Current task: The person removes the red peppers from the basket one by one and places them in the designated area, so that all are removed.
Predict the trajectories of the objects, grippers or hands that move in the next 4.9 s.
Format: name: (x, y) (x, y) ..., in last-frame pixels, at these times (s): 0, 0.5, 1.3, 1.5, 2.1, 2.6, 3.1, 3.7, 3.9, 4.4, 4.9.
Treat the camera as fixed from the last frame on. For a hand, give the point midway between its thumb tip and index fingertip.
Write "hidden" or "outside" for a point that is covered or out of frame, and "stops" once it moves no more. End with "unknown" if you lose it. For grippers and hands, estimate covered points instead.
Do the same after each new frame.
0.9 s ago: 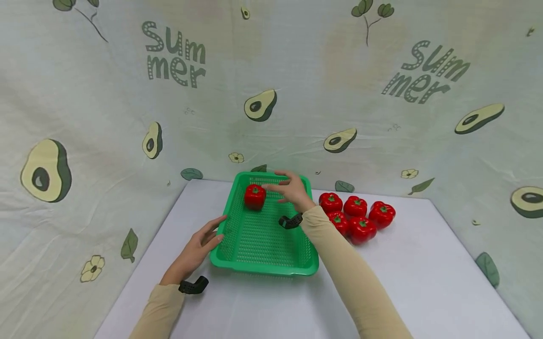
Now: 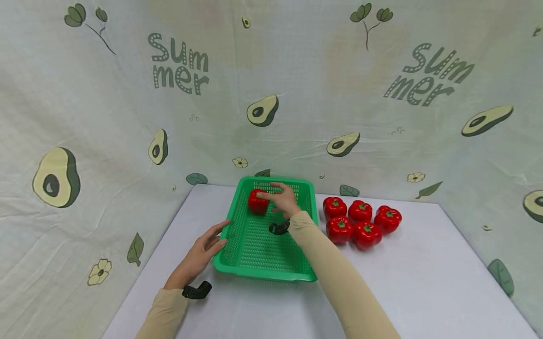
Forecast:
red bell pepper: (259, 202) (258, 201) (260, 200) (260, 200) (263, 198) (266, 196) (272, 195) (285, 187) (292, 185) (307, 188) (328, 190)
right hand: (265, 190) (258, 194) (259, 193) (260, 193) (262, 191) (265, 190) (270, 188) (285, 180) (293, 179) (309, 181) (331, 184)

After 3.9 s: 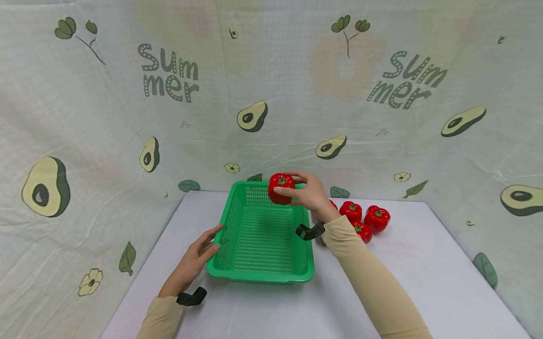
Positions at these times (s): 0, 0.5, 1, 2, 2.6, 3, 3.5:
red bell pepper: (282, 188) (296, 190) (316, 192) (366, 206) (388, 221) (390, 229) (388, 237)
right hand: (282, 182) (298, 184) (319, 186) (372, 198) (396, 215) (401, 223) (398, 232)

